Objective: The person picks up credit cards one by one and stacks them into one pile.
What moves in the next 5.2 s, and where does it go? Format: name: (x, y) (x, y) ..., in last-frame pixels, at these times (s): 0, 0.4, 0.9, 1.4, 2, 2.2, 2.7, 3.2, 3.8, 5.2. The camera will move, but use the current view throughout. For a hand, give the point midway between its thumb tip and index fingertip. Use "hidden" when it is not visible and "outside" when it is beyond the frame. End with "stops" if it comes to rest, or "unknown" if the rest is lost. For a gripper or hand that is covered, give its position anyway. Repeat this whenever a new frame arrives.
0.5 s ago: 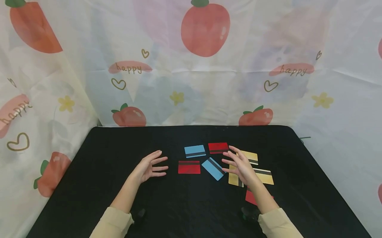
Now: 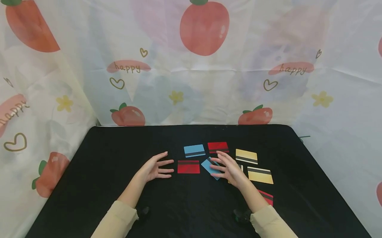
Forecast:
red credit card: (189, 167) (189, 167) (190, 166) (190, 165) (190, 166) (190, 166) (191, 165) (191, 166) (191, 167) (189, 178)
left hand: (174, 153) (177, 153) (179, 154) (182, 158) (186, 161) (186, 161) (187, 160) (187, 161) (186, 163) (184, 174)
right hand: (224, 152) (218, 154) (216, 154) (214, 155) (212, 157) (211, 159) (209, 161) (209, 162) (208, 163) (207, 174)

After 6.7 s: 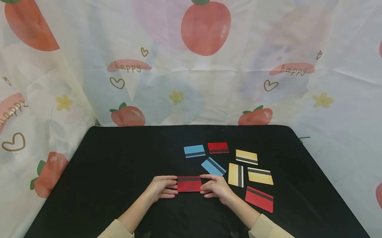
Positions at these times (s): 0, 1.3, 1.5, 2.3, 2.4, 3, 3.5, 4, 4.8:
right hand: (208, 180) (207, 180) (207, 180) (206, 181) (206, 181) (207, 181) (208, 179) (208, 176) (214, 162)

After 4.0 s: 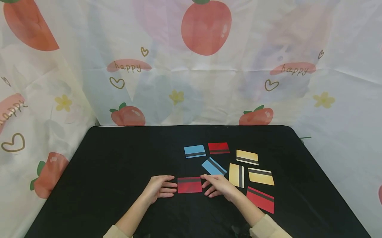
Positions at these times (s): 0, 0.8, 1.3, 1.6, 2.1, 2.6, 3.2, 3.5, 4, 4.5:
left hand: (180, 176) (177, 165) (178, 150) (181, 148) (184, 145) (186, 145) (187, 147) (188, 148) (190, 149) (192, 148)
right hand: (208, 176) (215, 163) (217, 151) (219, 145) (217, 143) (216, 143) (216, 144) (215, 145) stops

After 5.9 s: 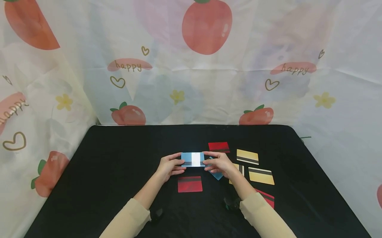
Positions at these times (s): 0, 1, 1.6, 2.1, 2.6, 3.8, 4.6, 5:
blue credit card: (193, 159) (190, 174) (189, 180) (190, 182) stops
left hand: (189, 156) (186, 170) (186, 176) stops
right hand: (210, 156) (208, 171) (206, 176) stops

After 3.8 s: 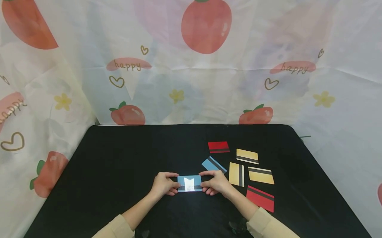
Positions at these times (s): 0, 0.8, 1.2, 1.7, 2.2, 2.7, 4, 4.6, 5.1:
left hand: (187, 180) (187, 179) (186, 178) (188, 165) (195, 153) (202, 149) (209, 151) (212, 158) (213, 158)
right hand: (206, 179) (206, 179) (207, 177) (220, 166) (236, 165) (244, 167) (240, 167) (238, 167) (236, 167)

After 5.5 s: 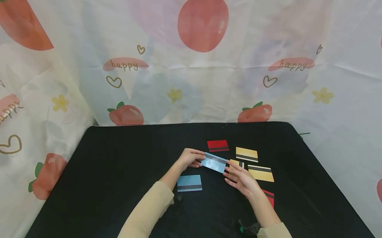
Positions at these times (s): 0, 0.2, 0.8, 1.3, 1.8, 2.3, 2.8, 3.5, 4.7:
blue credit card: (214, 163) (214, 162) (208, 160) (202, 162) (197, 165) (193, 169) (191, 173) (189, 177) (189, 181)
left hand: (212, 155) (212, 155) (206, 155) (199, 157) (194, 160) (189, 165) (186, 169) (185, 175) (185, 178)
right hand: (234, 163) (233, 163) (227, 161) (221, 162) (215, 165) (211, 168) (209, 171) (208, 175) (207, 179)

